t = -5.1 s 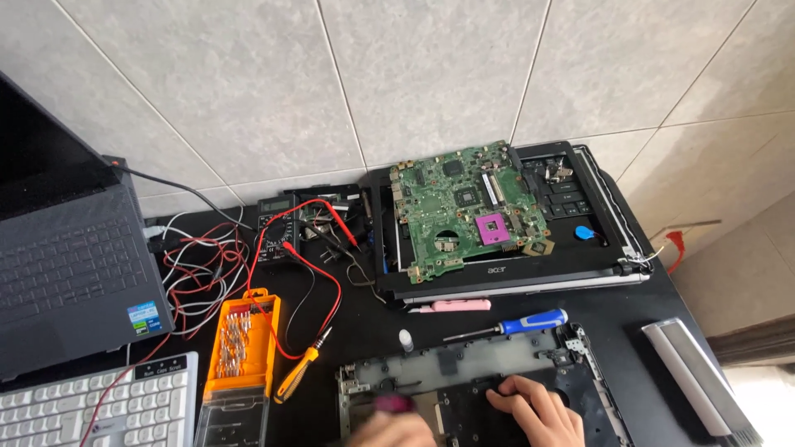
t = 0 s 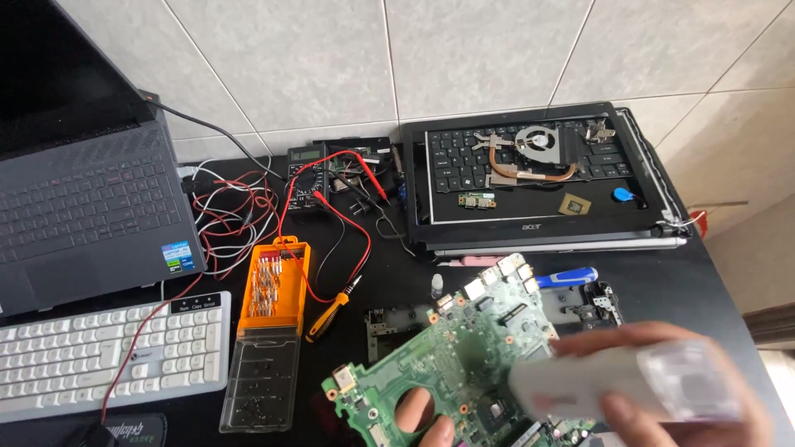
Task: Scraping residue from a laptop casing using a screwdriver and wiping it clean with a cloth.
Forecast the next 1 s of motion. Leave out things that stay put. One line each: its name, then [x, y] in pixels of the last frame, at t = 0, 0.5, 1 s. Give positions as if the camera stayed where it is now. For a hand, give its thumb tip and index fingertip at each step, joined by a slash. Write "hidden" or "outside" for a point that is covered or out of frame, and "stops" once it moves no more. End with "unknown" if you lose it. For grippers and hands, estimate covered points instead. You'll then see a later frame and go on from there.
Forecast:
white cleaning brush: [615, 382] [621, 330] [612, 336]
right hand: [599, 388]/[607, 341] [592, 338]/[623, 303] [587, 342]/[616, 306]

